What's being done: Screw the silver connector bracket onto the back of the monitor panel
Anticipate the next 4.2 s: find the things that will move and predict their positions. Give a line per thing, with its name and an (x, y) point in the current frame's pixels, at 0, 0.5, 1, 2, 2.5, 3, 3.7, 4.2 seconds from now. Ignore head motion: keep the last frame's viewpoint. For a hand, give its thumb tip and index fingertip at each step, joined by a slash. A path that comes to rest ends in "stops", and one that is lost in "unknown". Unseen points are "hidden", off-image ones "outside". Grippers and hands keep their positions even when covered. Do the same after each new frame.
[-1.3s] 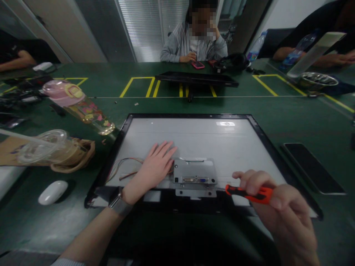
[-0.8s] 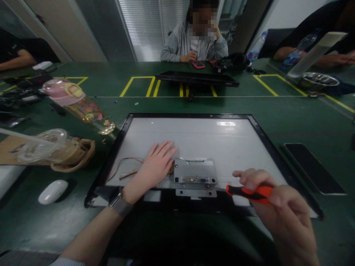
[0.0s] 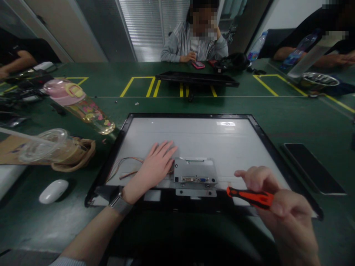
orange and black screwdriver: (243, 195) (242, 196) (240, 191) (243, 196) (243, 190) (244, 191) (242, 187) (245, 191)
right hand: (282, 215)/(273, 217) (282, 218)/(272, 217) (273, 201)/(269, 201) (287, 208)/(269, 213) (279, 200)/(268, 195) (273, 197)/(263, 193) (275, 194)/(264, 185) (270, 195)/(263, 191)

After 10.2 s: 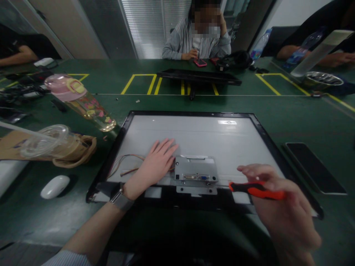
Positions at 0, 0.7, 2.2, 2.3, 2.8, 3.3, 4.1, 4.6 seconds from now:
orange and black screwdriver: (245, 188) (244, 186) (242, 186) (242, 187) (240, 186) stops
right hand: (287, 197)/(264, 192) (263, 192)/(268, 190) (257, 194)/(264, 184) (255, 195)/(266, 189) (250, 192)/(270, 179) (243, 186)/(270, 175) (248, 190)/(264, 174) (246, 191)/(262, 178)

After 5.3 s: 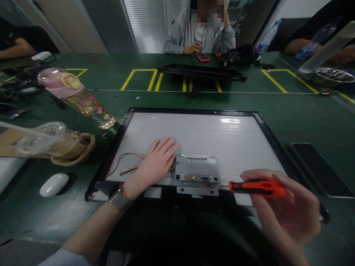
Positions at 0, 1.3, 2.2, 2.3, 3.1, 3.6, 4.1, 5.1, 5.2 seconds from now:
orange and black screwdriver: (245, 187) (259, 187) (215, 174) (212, 174) (205, 189) (209, 187) (211, 187) (210, 182) (210, 182)
right hand: (251, 193)/(273, 178) (254, 185)/(304, 178) (225, 175)/(238, 162) (222, 175)/(234, 163) (231, 198)/(233, 205) (237, 189)/(230, 186) (237, 189)/(230, 188) (237, 184)/(229, 186) (237, 187)/(230, 190)

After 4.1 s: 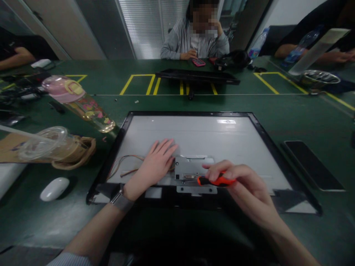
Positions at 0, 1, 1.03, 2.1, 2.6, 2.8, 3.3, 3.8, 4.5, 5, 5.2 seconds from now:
orange and black screwdriver: (207, 180) (206, 177) (206, 177) (191, 205) (239, 166) (252, 144) (235, 163) (236, 136) stops
silver connector bracket: (196, 174) (196, 174) (196, 174) (196, 174) (196, 174) (196, 174) (196, 174) (196, 174) (199, 172) (194, 158) (194, 159)
left hand: (171, 157)/(177, 147) (172, 157)/(177, 147) (172, 157)/(177, 147) (173, 158)/(177, 147) (172, 156)/(177, 146) (173, 155)/(177, 147) (182, 172)/(184, 154) (179, 180)/(184, 159) (181, 176)/(185, 155) (180, 163)/(184, 146) (180, 163)/(184, 145)
right hand: (231, 182)/(224, 181) (232, 179)/(224, 181) (231, 181)/(225, 183) (205, 206)/(198, 200) (252, 165)/(248, 162) (254, 155)/(259, 147) (238, 173)/(235, 166) (217, 180)/(214, 167) (219, 177)/(221, 162) (212, 164)/(213, 153) (212, 164)/(213, 153)

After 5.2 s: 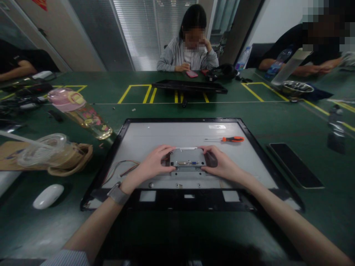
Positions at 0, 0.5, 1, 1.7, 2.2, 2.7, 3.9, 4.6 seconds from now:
orange and black screwdriver: (225, 140) (225, 140) (225, 140) (225, 140) (225, 140) (225, 140) (225, 140) (198, 182)
silver connector bracket: (187, 162) (190, 178) (189, 178) (188, 177) (189, 177) (189, 177) (189, 176) (189, 173)
left hand: (174, 167)/(178, 149) (173, 186)/(178, 162) (173, 186)/(180, 162) (178, 184)/(183, 161) (180, 185)/(186, 163) (180, 185)/(186, 163) (179, 181)/(185, 163) (187, 179)/(202, 166)
right hand: (204, 167)/(205, 156) (209, 183)/(210, 166) (208, 182)/(209, 169) (202, 183)/(197, 168) (200, 183)/(192, 167) (201, 183)/(193, 173) (229, 149)/(228, 133) (204, 196)/(186, 187)

